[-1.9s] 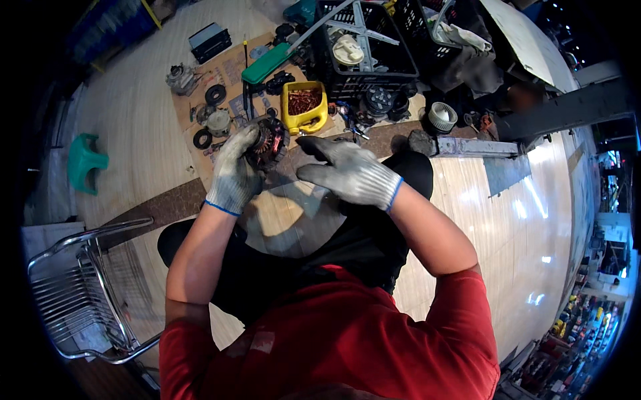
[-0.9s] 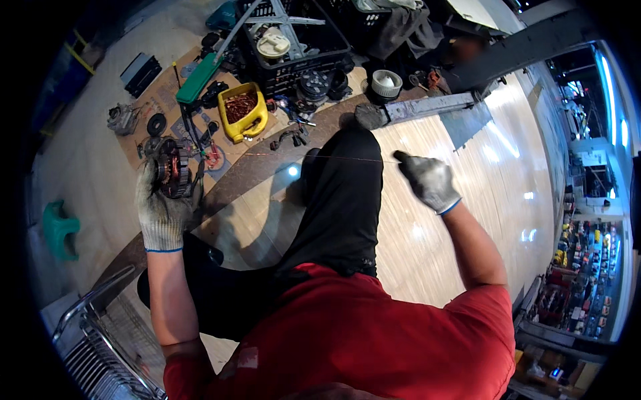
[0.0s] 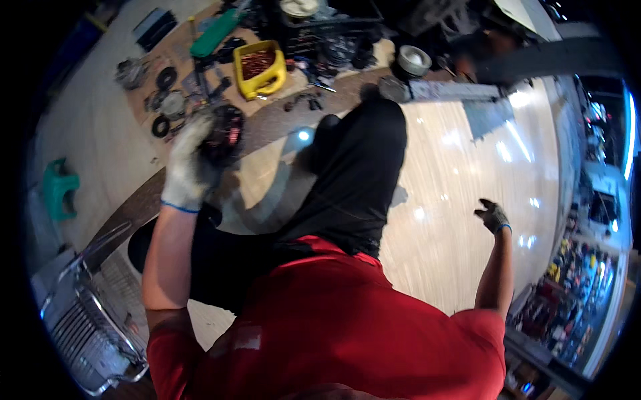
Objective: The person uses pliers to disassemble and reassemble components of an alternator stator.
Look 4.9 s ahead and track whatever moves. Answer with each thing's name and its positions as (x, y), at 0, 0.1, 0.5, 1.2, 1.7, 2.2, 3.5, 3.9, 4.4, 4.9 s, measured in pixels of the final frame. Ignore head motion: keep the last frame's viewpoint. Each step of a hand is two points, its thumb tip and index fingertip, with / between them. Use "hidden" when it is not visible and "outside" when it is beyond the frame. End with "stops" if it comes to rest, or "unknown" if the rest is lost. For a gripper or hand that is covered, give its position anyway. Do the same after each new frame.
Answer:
round motor core with copper windings: (224, 134) (225, 136) (228, 142) (208, 124) (211, 129) (207, 133) (222, 138) (235, 141) (213, 128) (207, 128)
thin copper wire strand: (346, 212) (268, 211) hidden hidden hidden hidden (321, 139) hidden hidden hidden
left hand: (202, 122)/(217, 107) (208, 122)/(222, 109) (211, 130)/(231, 107) (187, 111)/(197, 101) (188, 118)/(204, 102) (185, 124)/(202, 103) (207, 121)/(224, 108) (221, 127)/(233, 107) (196, 113)/(203, 105) (186, 117)/(201, 101)
right hand: (476, 208)/(482, 196) (474, 168)/(477, 155) (252, 158)/(257, 143) (299, 168)/(294, 158) (291, 170)/(292, 122) (247, 143)/(246, 146) (459, 176)/(464, 161) (268, 156)/(266, 131) (291, 175)/(285, 155) (284, 174)/(273, 123)

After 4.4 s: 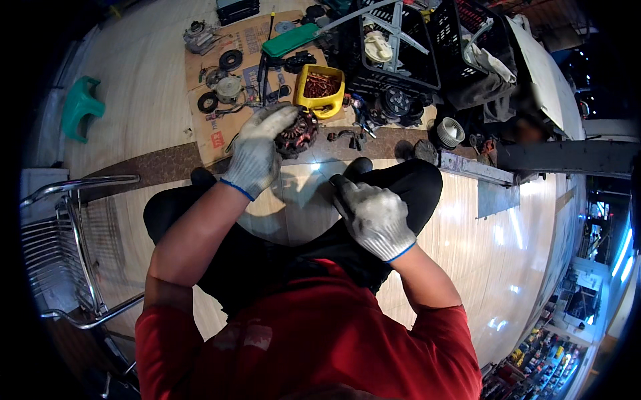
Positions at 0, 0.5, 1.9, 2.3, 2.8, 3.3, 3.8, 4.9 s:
round motor core with copper windings: (294, 131) (293, 130) (300, 130) (300, 125) (282, 118) (296, 133) (306, 141) (302, 138)
left hand: (286, 110)/(292, 106) (281, 110)/(296, 103) (297, 116)/(299, 98) (289, 116)/(299, 97) (271, 99)/(282, 92) (278, 107)/(296, 102) (307, 140)/(313, 120) (312, 144)/(307, 122)
right hand: (344, 201)/(346, 182) (355, 198)/(355, 153) (302, 160)/(295, 168) (320, 148)/(315, 138) (352, 188)/(351, 172) (456, 272)/(455, 272) (453, 315)/(455, 313) (342, 200)/(344, 189)

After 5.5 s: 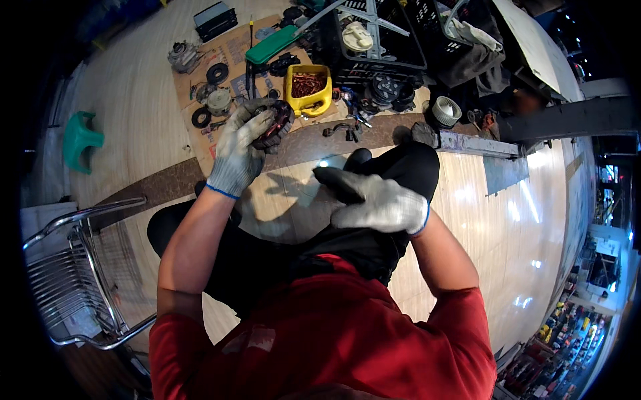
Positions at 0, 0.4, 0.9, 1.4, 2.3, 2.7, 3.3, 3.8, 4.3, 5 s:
round motor core with copper windings: (273, 124) (282, 131) (275, 127) (253, 108) (301, 139) (300, 147) (277, 124) (281, 124) (274, 121) (271, 122)
thin copper wire strand: hidden (322, 213) (310, 161) (387, 185) hidden hidden (326, 179) hidden hidden (378, 194)
left hand: (264, 113)/(267, 99) (282, 127)/(282, 109) (264, 108)/(270, 102) (235, 98)/(253, 92) (299, 131)/(303, 116) (301, 151)/(304, 125) (273, 111)/(271, 104) (276, 110)/(275, 101) (265, 110)/(265, 97) (259, 104)/(271, 96)
right hand: (335, 211)/(327, 171) (293, 148)/(283, 156) (347, 195)/(349, 184) (487, 255)/(485, 250) (453, 183)/(455, 164) (329, 158)/(323, 161) (354, 203)/(352, 187) (346, 188)/(349, 147) (318, 157)/(314, 162) (480, 278)/(480, 279)

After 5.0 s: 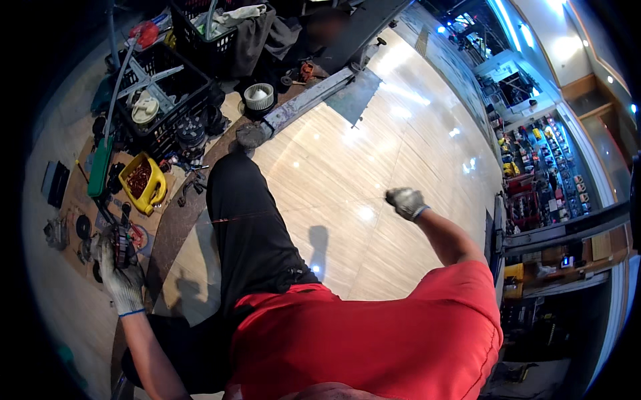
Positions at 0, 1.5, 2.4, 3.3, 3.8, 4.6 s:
round motor core with copper windings: (121, 247) (134, 248) (103, 245) (91, 251) (98, 249) (115, 238)
thin copper wire strand: (245, 216) hidden (213, 240) (234, 225) (299, 244) hidden
left hand: (104, 244)/(107, 229) (139, 245)/(131, 234) (100, 238)/(93, 235) (81, 245)/(79, 240) (87, 242)/(87, 236) (87, 251)/(93, 228)
right hand: (389, 197)/(391, 197) (182, 235)/(169, 223) (257, 246)/(256, 237) (323, 213)/(320, 211) (403, 229)/(400, 224) (106, 224)/(107, 226)

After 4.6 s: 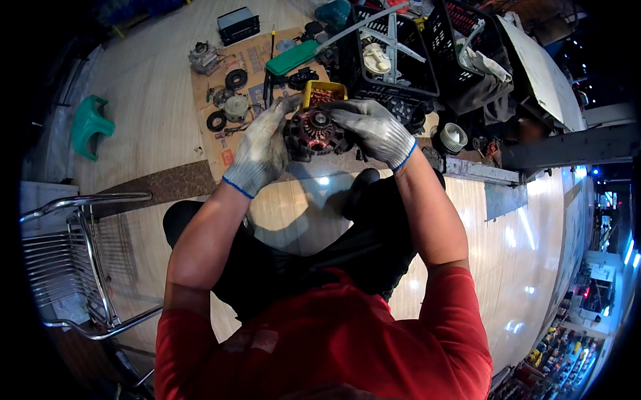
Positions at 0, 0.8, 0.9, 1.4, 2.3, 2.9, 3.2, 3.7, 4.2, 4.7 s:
round motor core with copper windings: (319, 130) (297, 123) (298, 122) (301, 123) (294, 127) (300, 138) (308, 126) (314, 119) stops
thin copper wire strand: hidden (304, 160) (305, 161) (309, 162) (345, 214) (364, 243) (364, 243) (364, 243) hidden hidden
left hand: (279, 105)/(298, 98) (279, 107)/(280, 99) (280, 105)/(282, 99) (285, 100)/(288, 98) (286, 102)/(291, 98) (272, 113)/(284, 109) (273, 112)/(276, 105) (277, 112)/(290, 106) (284, 138)/(281, 104) (274, 111)/(285, 104)
right hand: (330, 114)/(320, 114) (322, 168)/(318, 164) (324, 165)/(319, 163) (331, 167)/(324, 165) (408, 241)/(411, 216) (318, 129)/(310, 131) (328, 115)/(316, 115) (331, 114)/(322, 111) stops

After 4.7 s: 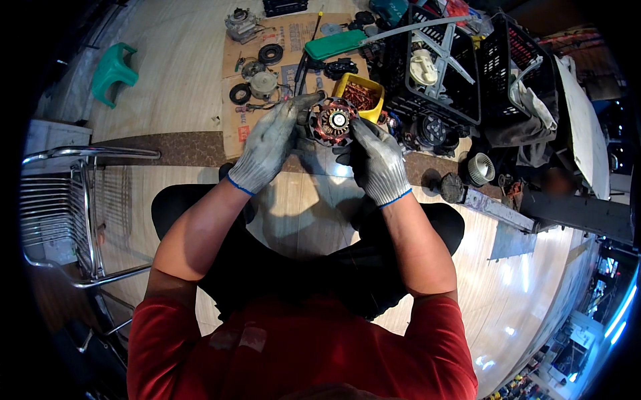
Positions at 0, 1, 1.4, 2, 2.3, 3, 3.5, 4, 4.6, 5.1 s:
round motor core with copper windings: (334, 122) (319, 133) (316, 125) (289, 119) (285, 116) (276, 106) (276, 109) (277, 106) (283, 114) (304, 117)
left hand: (293, 108)/(309, 100) (323, 125)/(313, 105) (315, 119)/(317, 105) (276, 98)/(314, 104) (279, 97)/(311, 102) (269, 91)/(310, 97) (262, 92)/(306, 92) (304, 114)/(321, 101) (282, 99)/(313, 98) (270, 85)/(302, 94)
right hand: (357, 122)/(348, 116) (344, 130)/(334, 126) (339, 129)/(328, 125) (387, 109)/(368, 103) (380, 115)/(362, 109) (363, 121)/(349, 116) (341, 131)/(329, 127) (324, 146)/(316, 134) (313, 142)/(304, 133) (335, 142)/(328, 127)

